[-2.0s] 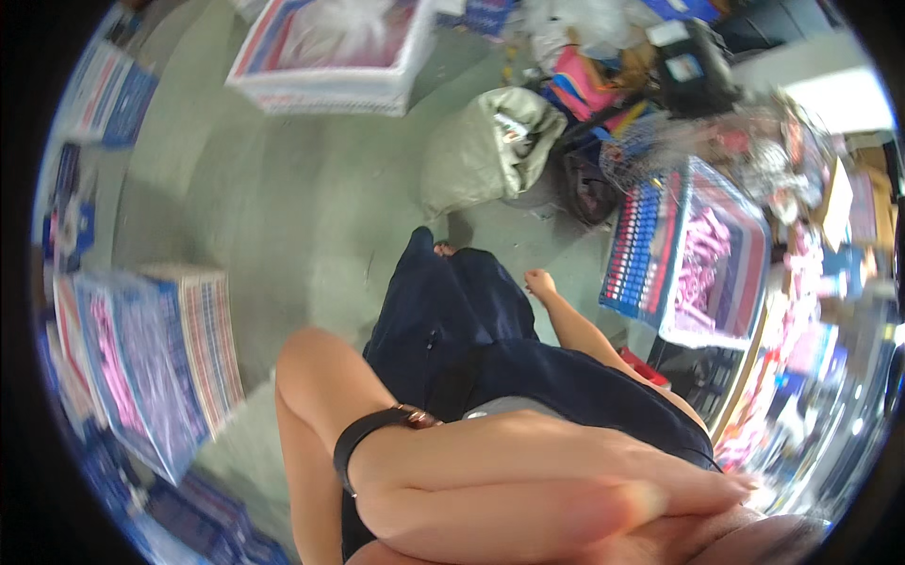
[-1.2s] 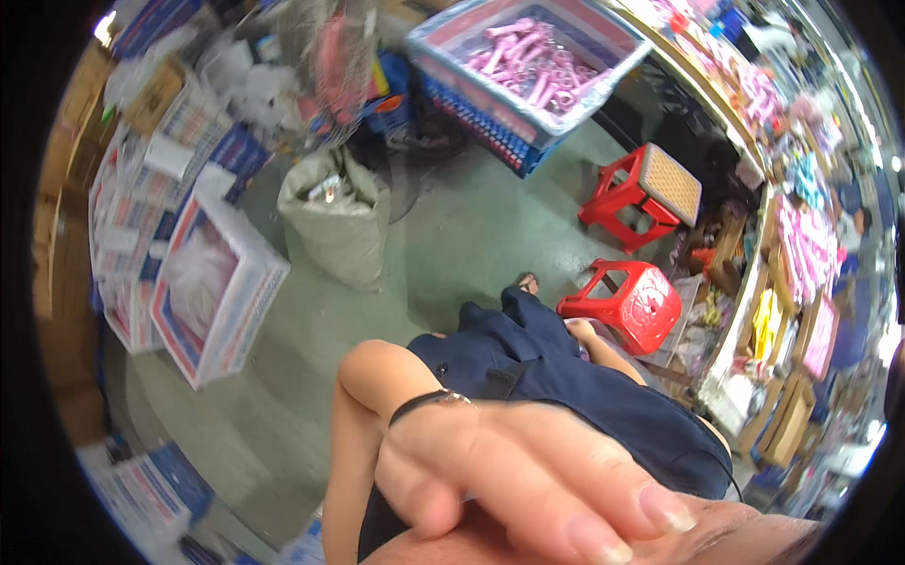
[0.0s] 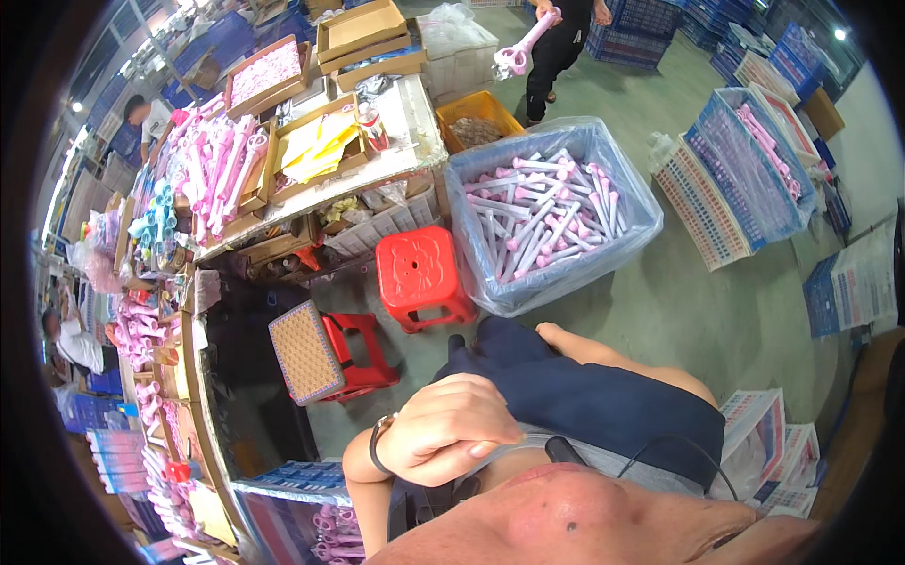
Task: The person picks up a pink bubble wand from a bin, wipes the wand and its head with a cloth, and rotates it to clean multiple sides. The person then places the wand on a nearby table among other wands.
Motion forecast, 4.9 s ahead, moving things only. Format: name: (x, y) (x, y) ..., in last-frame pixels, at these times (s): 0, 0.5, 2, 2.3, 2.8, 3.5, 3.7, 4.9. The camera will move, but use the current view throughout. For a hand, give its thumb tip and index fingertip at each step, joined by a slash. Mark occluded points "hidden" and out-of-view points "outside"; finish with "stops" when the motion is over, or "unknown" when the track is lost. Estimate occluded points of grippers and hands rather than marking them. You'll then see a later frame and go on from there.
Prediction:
pink bubble wand: (526, 45) (526, 45) (310, 467) (227, 431) (185, 405) hidden hidden hidden
left hand: (492, 440)/(513, 432) (465, 376)/(478, 373) outside outside/(171, 551) (228, 553)/(226, 550) (348, 498)/(351, 495) (347, 519)/(349, 516) (437, 448)/(443, 452)
right hand: (535, 333)/(534, 335) (568, 169)/(567, 160) (384, 371)/(377, 353) (300, 401)/(300, 386) (191, 405)/(191, 394) (219, 436)/(214, 426) (289, 484)/(285, 482) (419, 502)/(420, 507)

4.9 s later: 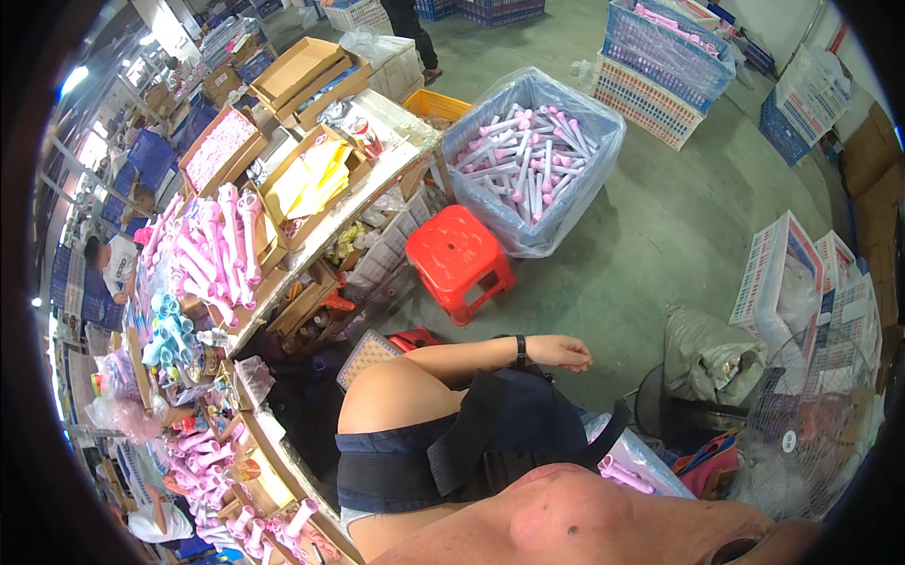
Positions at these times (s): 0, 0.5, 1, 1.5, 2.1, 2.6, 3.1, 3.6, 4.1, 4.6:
bunch of pink bubble wands: hidden hidden hidden (595, 464) (595, 464) (595, 464) (595, 464) (595, 464) (592, 452) (583, 441)
left hand: (586, 360)/(590, 365) (556, 418)/(581, 440) (524, 404)/(504, 417) (630, 426)/(573, 458) (639, 469)/(574, 503) outside outside (578, 507)/(576, 502) (596, 464)/(602, 451) (582, 451)/(587, 437)
right hand: (578, 452)/(580, 458) (605, 501)/(603, 495) outside outside/(502, 563) outside outside outside outside (566, 471)/(562, 467) (584, 449)/(571, 439)

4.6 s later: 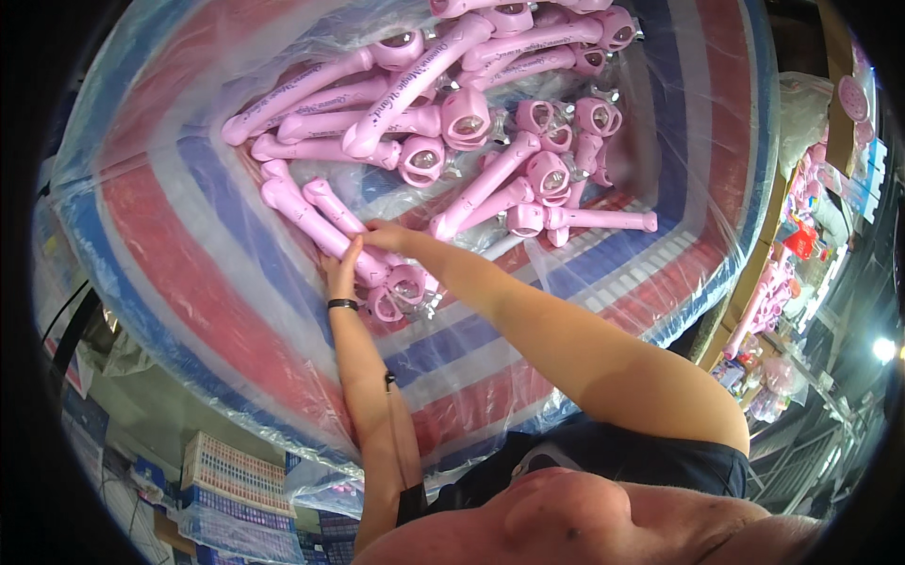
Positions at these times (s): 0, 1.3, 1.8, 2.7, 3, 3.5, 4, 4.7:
bunch of pink bubble wands: (346, 237) (575, 204) (562, 197) (566, 195) (566, 195) (566, 195) hidden hidden
bunch of pink bubble wands: (382, 124) (382, 124) (382, 124) (380, 124) (395, 117) (391, 225) (586, 216) (578, 196)
left hand: (356, 239)/(335, 232) (587, 187)/(590, 185) (489, 218)/(505, 234) (361, 172)/(360, 156) (358, 170)/(360, 148) (323, 270)/(324, 244) (533, 254)/(536, 230) (585, 228)/(592, 237)
right hand: (349, 235)/(363, 229) (575, 195)/(562, 175) (550, 162)/(548, 146) (355, 145)/(339, 115) (354, 166)/(341, 136) (336, 291)/(328, 271) (549, 255)/(538, 245) (556, 194)/(558, 168)

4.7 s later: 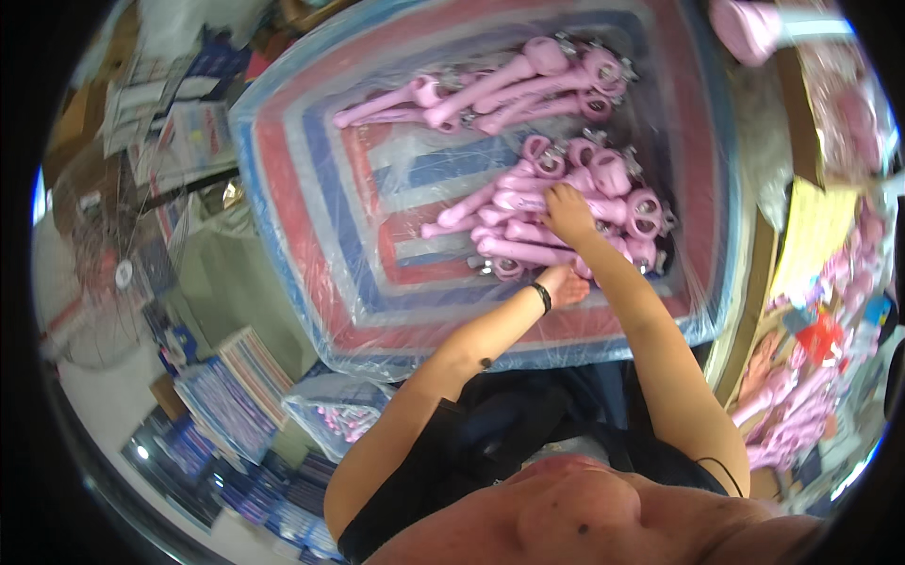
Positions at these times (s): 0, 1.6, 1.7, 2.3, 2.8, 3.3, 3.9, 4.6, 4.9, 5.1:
bunch of pink bubble wands: (393, 106) (408, 136) (404, 141) (472, 218) (569, 221) (561, 210) (564, 219) (555, 212) (545, 212) (563, 234)
left hand: (573, 257)/(584, 270) (394, 142)/(413, 129) (383, 162)/(400, 141) (438, 240)/(467, 219) (528, 232)/(558, 232) (542, 237)/(565, 250) (529, 232)/(555, 252) (521, 228)/(513, 221) (540, 221)/(536, 210) (557, 281)/(561, 270)
right hand: (542, 215)/(549, 193) (416, 127)/(412, 111) (404, 143)/(397, 129) (415, 249)/(416, 233) (516, 222)/(518, 212) (541, 210)/(543, 192) (529, 221)/(532, 211) (569, 370)/(571, 375) (567, 377)/(577, 385) (575, 384)/(576, 390)

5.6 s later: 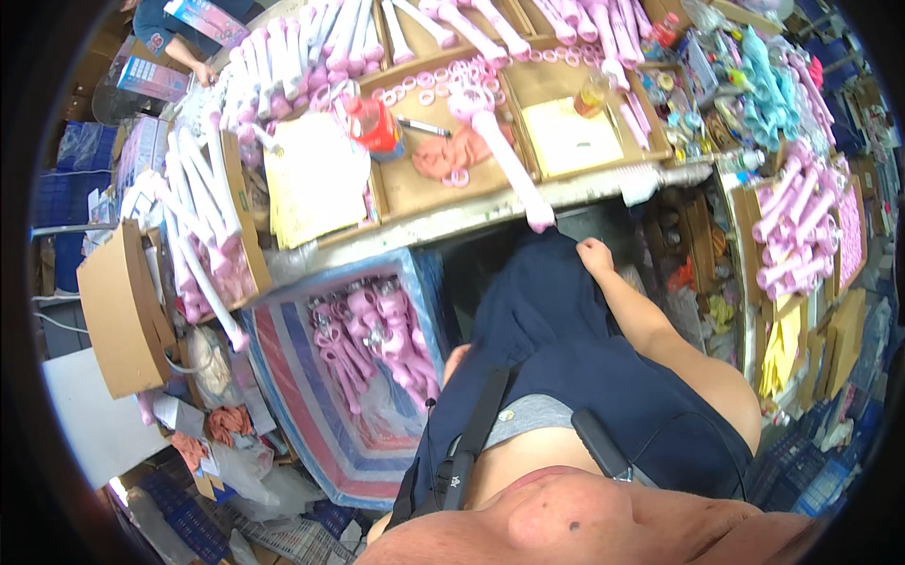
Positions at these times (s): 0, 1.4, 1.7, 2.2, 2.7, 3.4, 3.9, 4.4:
left hand: (473, 353)/(477, 350) (579, 282)/(575, 279) (575, 279)/(572, 276) (555, 286)/(551, 286) (677, 381)/(684, 388) (615, 379)/(629, 371) (506, 323)/(504, 323) (528, 314)/(529, 317)
right hand: (578, 245)/(580, 247) (577, 290)/(580, 287) (573, 287)/(569, 291) (616, 235)/(613, 233) (656, 274)/(655, 274) (668, 366)/(668, 362) (641, 255)/(639, 261) (614, 274)/(615, 279)

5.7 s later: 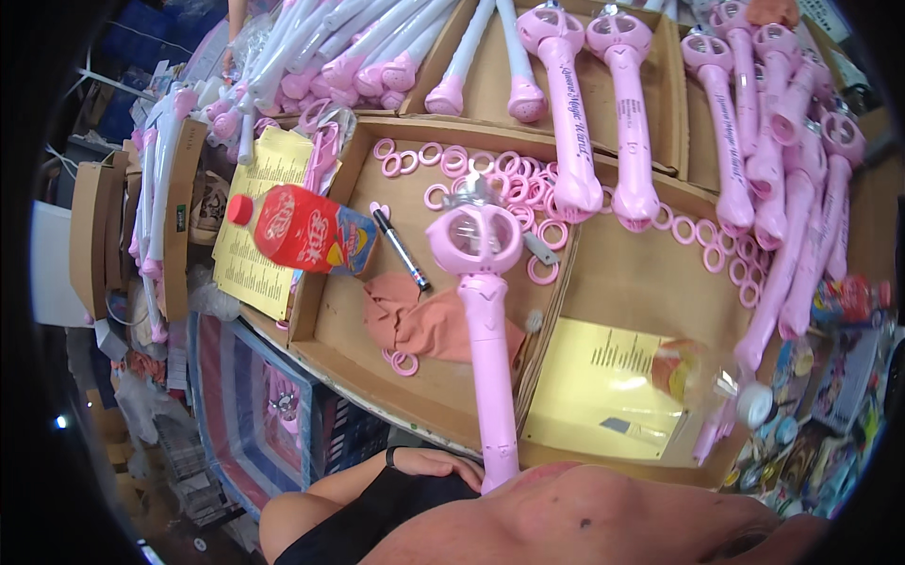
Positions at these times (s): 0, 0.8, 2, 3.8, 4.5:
pink bubble wand: (485, 339) (485, 339) (485, 339) (485, 339) (442, 419)
left hand: (451, 471)/(478, 493) (406, 454)/(415, 439) unknown
right hand: (599, 450)/(596, 448) (600, 420)/(598, 416) (590, 504)/(604, 488) unknown

